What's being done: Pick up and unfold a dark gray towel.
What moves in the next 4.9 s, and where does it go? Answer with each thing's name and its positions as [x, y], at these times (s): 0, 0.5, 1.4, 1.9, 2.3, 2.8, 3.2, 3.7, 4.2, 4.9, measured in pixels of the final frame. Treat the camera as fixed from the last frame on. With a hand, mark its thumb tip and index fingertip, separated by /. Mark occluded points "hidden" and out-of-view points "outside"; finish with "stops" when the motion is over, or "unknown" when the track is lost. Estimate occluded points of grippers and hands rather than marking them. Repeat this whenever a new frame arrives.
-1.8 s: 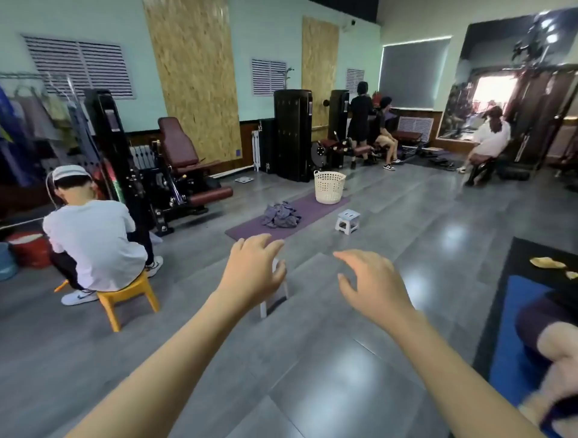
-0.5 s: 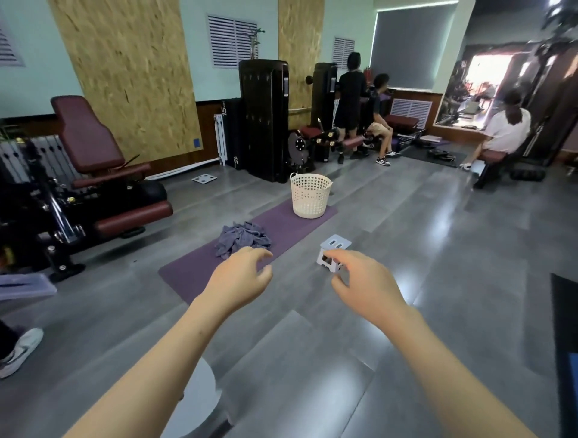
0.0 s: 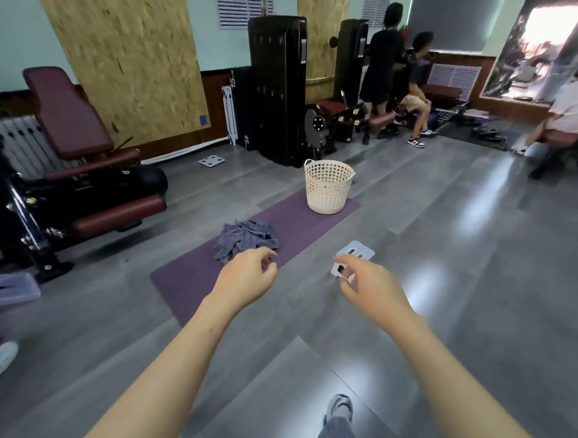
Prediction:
dark gray towel: hidden hidden hidden [261, 214] [261, 214] [261, 214] [268, 212] [279, 204] [296, 188] [288, 183]
left hand: [273, 260]/[278, 252] [288, 178]/[288, 178] [274, 134]/[274, 135] [273, 152]/[270, 155] [266, 187]/[263, 189] [258, 221]/[249, 225] [263, 207]/[264, 211] [276, 199]/[276, 201] [291, 178]/[291, 178] [273, 172]/[270, 176]
right hand: [345, 276]/[334, 254] [325, 179]/[317, 171] [291, 135]/[287, 133] [282, 148]/[276, 148] [272, 181]/[268, 181] [266, 219]/[261, 219] [265, 206]/[265, 208] [275, 193]/[279, 194] [293, 180]/[290, 185] [285, 165]/[289, 168]

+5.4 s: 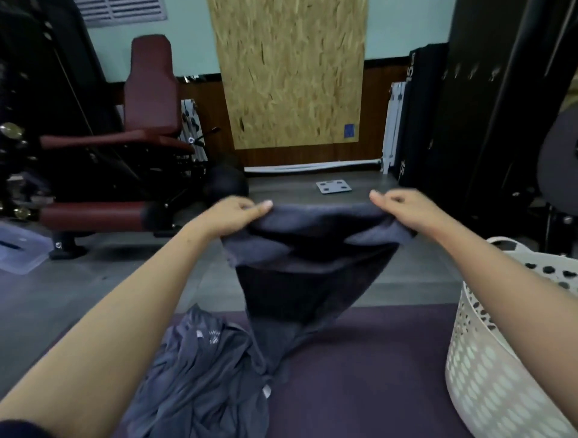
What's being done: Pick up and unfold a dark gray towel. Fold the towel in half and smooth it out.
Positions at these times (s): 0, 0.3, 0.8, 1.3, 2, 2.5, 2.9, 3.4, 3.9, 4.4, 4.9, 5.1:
dark gray towel: [303, 266] [319, 378] [312, 386] [310, 393] [310, 382] [315, 405] [317, 403] [319, 400] [326, 403] [309, 425] [324, 424] outside
left hand: [275, 200]/[260, 223] [284, 371]/[259, 384] [288, 390]/[274, 371] [262, 389]/[263, 378] [248, 364]/[258, 367] [268, 396]/[268, 409] [272, 375]/[263, 381] [277, 362]/[272, 373] [290, 371]/[284, 387] [284, 389]/[272, 389] [296, 409]/[294, 409] outside/[314, 437]
right hand: [368, 191]/[386, 212] [351, 351]/[375, 359] [347, 388]/[347, 376] [351, 398]/[350, 388] [366, 344]/[362, 347] [363, 404]/[356, 406] [362, 388]/[369, 372] [359, 369]/[364, 381] [382, 375]/[385, 391] [344, 407]/[346, 398] [367, 383]/[368, 394] [396, 417]/[398, 431]

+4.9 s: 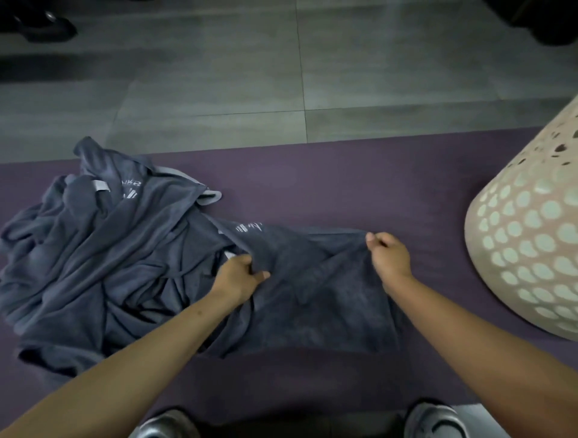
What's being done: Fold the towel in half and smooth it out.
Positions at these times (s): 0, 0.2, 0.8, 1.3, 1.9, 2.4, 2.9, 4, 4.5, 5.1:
dark gray towel: [307, 289] [332, 303] [322, 296] [328, 300] [333, 295] [316, 248] [316, 259] [315, 262] [313, 242] [310, 241]
left hand: [268, 272]/[264, 274] [298, 303]/[293, 300] [269, 237]/[280, 239] [272, 298]/[272, 296] [266, 254]/[271, 249] [233, 130]/[230, 132] [243, 262]/[235, 244] [228, 256]/[230, 269] [246, 282]/[227, 272] [237, 250]/[231, 251]
right hand: [370, 234]/[369, 248] [404, 272]/[404, 287] [365, 232]/[364, 245] [400, 271]/[400, 289] [381, 239]/[381, 248] [407, 152]/[413, 149] [374, 278]/[385, 256] [407, 264]/[400, 274] [382, 287]/[394, 267] [356, 309]/[363, 280]

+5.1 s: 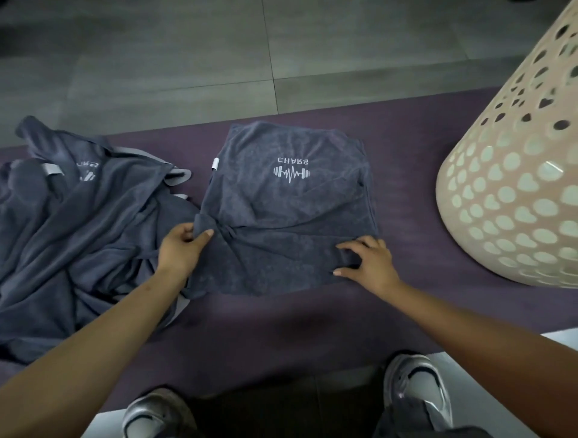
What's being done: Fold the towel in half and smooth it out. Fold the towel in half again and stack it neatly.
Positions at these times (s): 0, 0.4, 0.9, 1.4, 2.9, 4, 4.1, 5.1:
dark gray towel: [284, 212] [288, 213] [279, 209] [273, 257] [285, 233] [297, 219] [298, 218] [283, 75]
left hand: [209, 227]/[204, 229] [202, 214]/[201, 224] [153, 178]/[158, 186] outside [251, 167]/[237, 163] [239, 135]/[239, 137] [245, 137]/[243, 141] outside
right hand: [334, 274]/[339, 247] [339, 270]/[341, 265] [379, 179]/[382, 186] [490, 94]/[504, 119] [337, 173]/[349, 175] [355, 141]/[357, 144] [352, 144]/[356, 147] outside

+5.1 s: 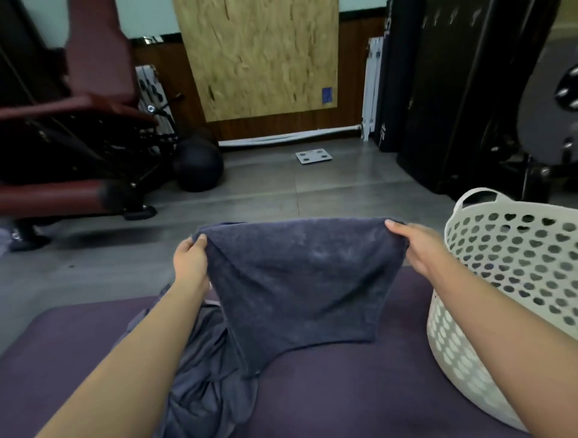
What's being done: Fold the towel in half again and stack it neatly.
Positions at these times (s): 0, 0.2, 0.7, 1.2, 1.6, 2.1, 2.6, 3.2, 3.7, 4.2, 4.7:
dark gray towel: [303, 284] [305, 268] [308, 329] [310, 243] [318, 330] [318, 354] [319, 355] [320, 356] [320, 351] [324, 361] [326, 358]
left hand: [203, 237]/[208, 238] [187, 232]/[189, 232] [209, 241]/[209, 244] [216, 201]/[225, 206] [234, 314]/[233, 324] [249, 325]/[250, 332] [265, 317]/[263, 324] [261, 324]/[255, 329] [269, 333]/[262, 335] [279, 379]/[272, 373] [277, 363]/[275, 371]
right hand: [383, 222]/[389, 225] [408, 208]/[413, 211] [392, 226]/[388, 229] [399, 191]/[393, 200] [394, 303]/[395, 316] [380, 317]/[382, 327] [363, 318]/[368, 317] [369, 320]/[376, 321] [373, 352]/[383, 350] [372, 373]/[387, 339] [335, 378]/[345, 352]

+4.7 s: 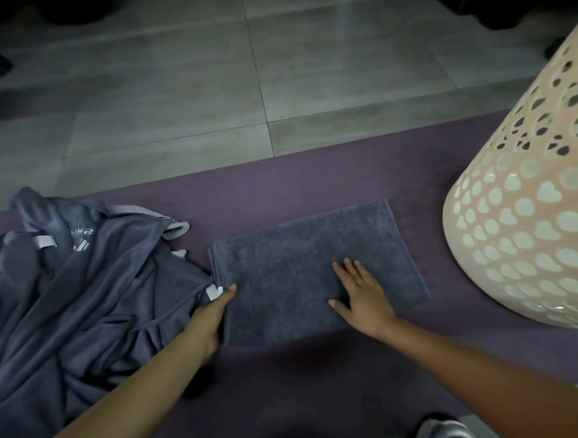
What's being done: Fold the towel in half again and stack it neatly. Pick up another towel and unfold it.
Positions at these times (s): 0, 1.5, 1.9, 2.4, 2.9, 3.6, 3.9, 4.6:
dark gray towel: [312, 273] [352, 258] [350, 258] [357, 260] [367, 212] [380, 213] stops
dark gray towel: hidden [174, 312] [174, 312] [174, 312] [174, 312] [174, 312] [174, 312] [159, 352]
left hand: [241, 288]/[241, 293] [367, 289]/[351, 258] [367, 292]/[353, 259] [334, 250]/[322, 247] [354, 220]/[341, 193] [297, 256]/[292, 231] [165, 335]/[159, 322] [119, 319]/[108, 325]
right hand: [325, 298]/[336, 259] [403, 279]/[413, 247] [377, 265]/[380, 241] [388, 253]/[397, 253] [404, 210]/[410, 181] [324, 249]/[320, 229] [212, 295]/[212, 276] [132, 268]/[134, 289]

